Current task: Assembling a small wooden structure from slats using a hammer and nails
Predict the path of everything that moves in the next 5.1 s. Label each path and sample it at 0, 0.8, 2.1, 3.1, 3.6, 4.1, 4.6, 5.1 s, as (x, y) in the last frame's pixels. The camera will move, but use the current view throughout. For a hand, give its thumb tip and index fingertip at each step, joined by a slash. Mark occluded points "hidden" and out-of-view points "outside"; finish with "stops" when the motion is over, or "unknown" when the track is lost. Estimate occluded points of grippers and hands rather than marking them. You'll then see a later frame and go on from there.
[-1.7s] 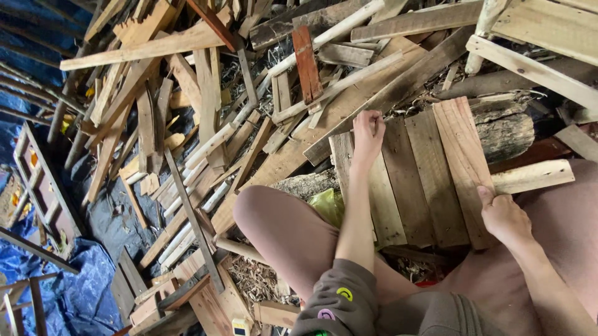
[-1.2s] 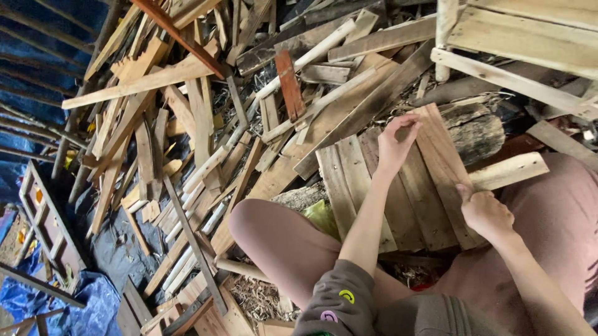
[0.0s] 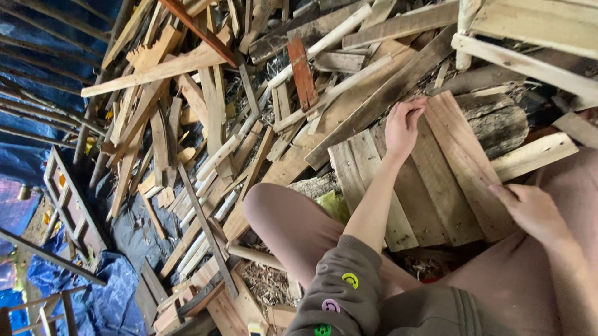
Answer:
wooden slat panel: (404, 187) (399, 184) (403, 177) (395, 165) (383, 160) (386, 170) stops
pinkish wooden slat: (469, 165) (465, 164) (459, 155) (451, 139) (443, 143) (449, 160) stops
left hand: (421, 109)/(419, 107) (417, 105)/(415, 104) (408, 90)/(407, 91) (424, 108)/(423, 103) (424, 110)/(426, 109) (429, 122)/(429, 119) stops
right hand: (493, 188)/(507, 208) (486, 203)/(481, 189) (485, 220)/(479, 183) (487, 178)/(488, 178) (476, 180)/(494, 206) (453, 123)/(458, 128) (446, 125)/(457, 122) (449, 126)/(459, 121)

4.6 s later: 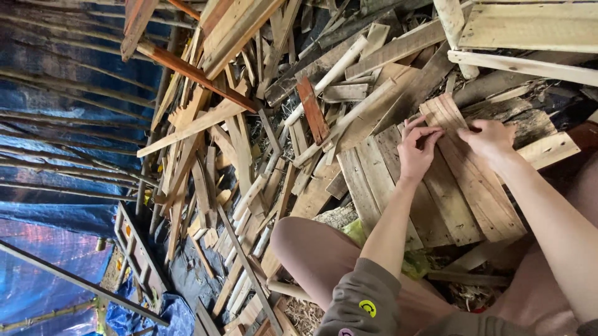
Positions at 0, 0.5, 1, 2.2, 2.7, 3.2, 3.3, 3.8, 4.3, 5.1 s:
wooden slat panel: (407, 187) (407, 187) (405, 186) (409, 177) (408, 180) (410, 183) (410, 183) (409, 183) (411, 182) (437, 182)
pinkish wooden slat: (473, 168) (473, 166) (471, 164) (477, 153) (475, 154) (476, 158) (476, 157) (474, 158) (478, 159) (502, 162)
claw hammer with black grip: hidden hidden hidden hidden hidden hidden outside (477, 140) (484, 146) (554, 181)
left hand: (439, 134)/(438, 132) (444, 134)/(440, 132) (442, 131)/(439, 128) (460, 117)/(455, 117) (458, 119)/(453, 121) (460, 121)/(455, 124) (458, 122)/(454, 127) (460, 127)/(456, 137) (464, 128)/(458, 134) (480, 129)/(474, 132)

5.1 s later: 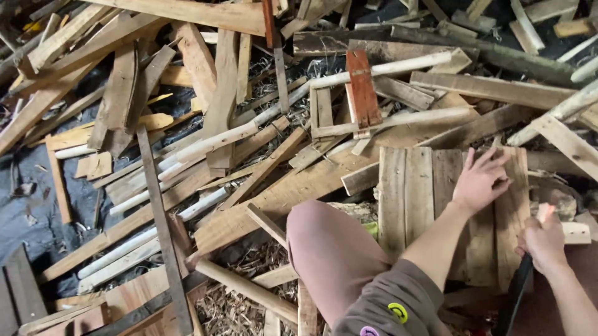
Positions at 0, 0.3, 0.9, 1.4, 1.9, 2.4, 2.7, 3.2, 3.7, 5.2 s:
pinkish wooden slat: (511, 217) (497, 213) (512, 218) (503, 217) (515, 213) (512, 208) (516, 204) (514, 207) (505, 206) (504, 202)
claw hammer with black grip: (534, 245) (527, 231) (543, 249) (520, 243) (504, 243) (524, 234) (521, 232) (554, 205) (549, 202) (542, 213)
left hand: (507, 183)/(498, 184) (500, 181)/(495, 179) (509, 178)/(504, 178) (494, 182)/(489, 180) (501, 173)/(500, 166) (497, 171)/(498, 164) (503, 170)/(501, 163) (506, 173)/(502, 167) (505, 174)/(497, 172) (503, 172)/(494, 172)
right hand: (530, 222)/(533, 221) (520, 208)/(518, 210) (530, 212)/(526, 215) (502, 218)/(504, 230) (486, 216)/(491, 235) (502, 211)/(498, 219) (504, 207)/(499, 215) (531, 197)/(549, 174) (527, 195)/(534, 174) (524, 198)/(542, 173)

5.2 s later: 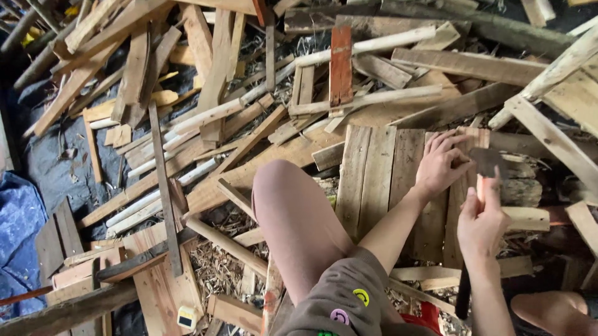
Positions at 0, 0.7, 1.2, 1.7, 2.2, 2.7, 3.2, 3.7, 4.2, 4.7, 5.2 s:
wooden slat panel: (398, 194) (397, 196) (399, 189) (402, 184) (390, 191) (401, 183) (393, 165) (390, 121) (417, 121) (423, 127) (415, 130)
pinkish wooden slat: (462, 196) (462, 198) (467, 195) (467, 194) (448, 200) (469, 206) (447, 216) (400, 187) (416, 178) (428, 183) (420, 184)
claw hammer with black grip: (477, 210) (486, 211) (533, 235) (485, 266) (494, 263) stops
left hand: (471, 164)/(462, 164) (473, 164)/(462, 166) (453, 145)/(450, 148) (337, 140)/(340, 148) (348, 155)/(345, 162) (370, 150)/(367, 154) (377, 105)/(380, 108) (425, 61)/(413, 58) (451, 148)/(441, 141) (368, 150)/(365, 158) (438, 169)/(441, 164)
right hand: (474, 194)/(495, 168) (480, 187)/(483, 187) (548, 219)/outside (528, 238)/(533, 242) (484, 188)/(485, 202) (482, 180)/(482, 178) (464, 200)/(453, 178) (430, 175)/(431, 184) (430, 177)/(435, 192) (456, 187)/(458, 186) (450, 187)/(454, 199)

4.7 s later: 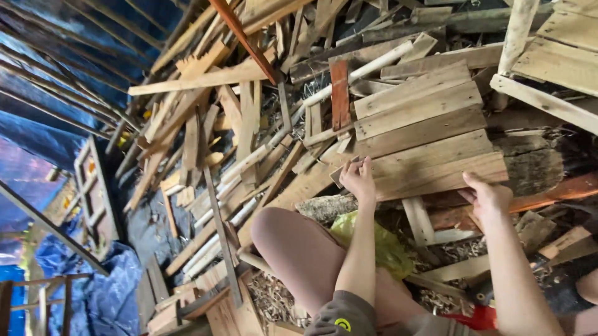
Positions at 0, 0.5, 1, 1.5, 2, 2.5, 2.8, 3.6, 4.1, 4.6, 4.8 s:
wooden slat panel: (419, 126) (413, 131) (406, 135) (410, 134) (410, 138) (413, 138) (409, 134) (414, 132) stops
pinkish wooden slat: (435, 177) (431, 180) (421, 184) (426, 183) (424, 188) (431, 188) (427, 186) (431, 184) stops
claw hammer with black grip: (551, 250) (551, 250) (551, 250) (551, 250) (551, 250) (566, 270) (553, 252) (486, 221) (459, 220) stops
left hand: (368, 158)/(368, 166) (437, 162)/(437, 157) (449, 167)/(448, 166) (451, 171)/(451, 167) (455, 175)/(455, 170) (466, 183)/(461, 179) (463, 178)/(460, 174) (467, 175)/(464, 172) (468, 180)/(458, 179) (471, 179)/(464, 179) (470, 181)/(463, 177)
right hand: (468, 176)/(471, 175) (468, 178)/(476, 190) (466, 179)/(472, 189) (469, 181)/(482, 204) (534, 183)/(540, 190) (559, 257)/(581, 267) (571, 228)/(574, 233) (486, 202)/(487, 180) (456, 203)/(465, 172) stops

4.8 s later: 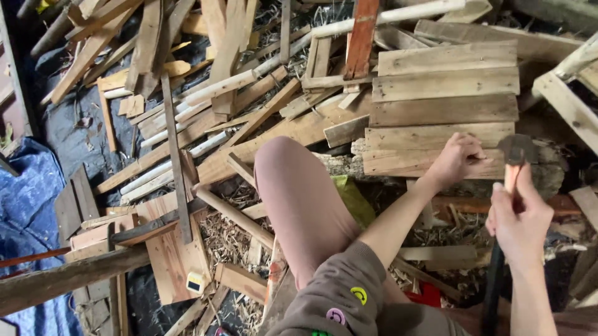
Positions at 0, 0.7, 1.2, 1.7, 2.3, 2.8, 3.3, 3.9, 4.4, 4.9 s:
claw hammer with black grip: (506, 210) (536, 211) (515, 206) (534, 197) (539, 205) (519, 193) (522, 185) (515, 184) (530, 163) (517, 181)
left hand: (485, 166)/(480, 162) (484, 163)/(474, 161) (479, 164)/(474, 163) (477, 157)/(477, 158) (448, 147)/(465, 121) (457, 151)/(412, 104) (462, 154)/(412, 105) (462, 151)/(414, 104) (458, 154)/(414, 103) (419, 152)/(415, 102)
right hand: (493, 191)/(515, 155) (522, 194)/(537, 149) (502, 192)/(504, 156) (510, 183)/(515, 153) (509, 191)/(520, 159) (501, 184)/(504, 153) (511, 183)/(517, 152) (502, 182)/(506, 151) (515, 166)/(527, 134) (499, 184)/(504, 149)

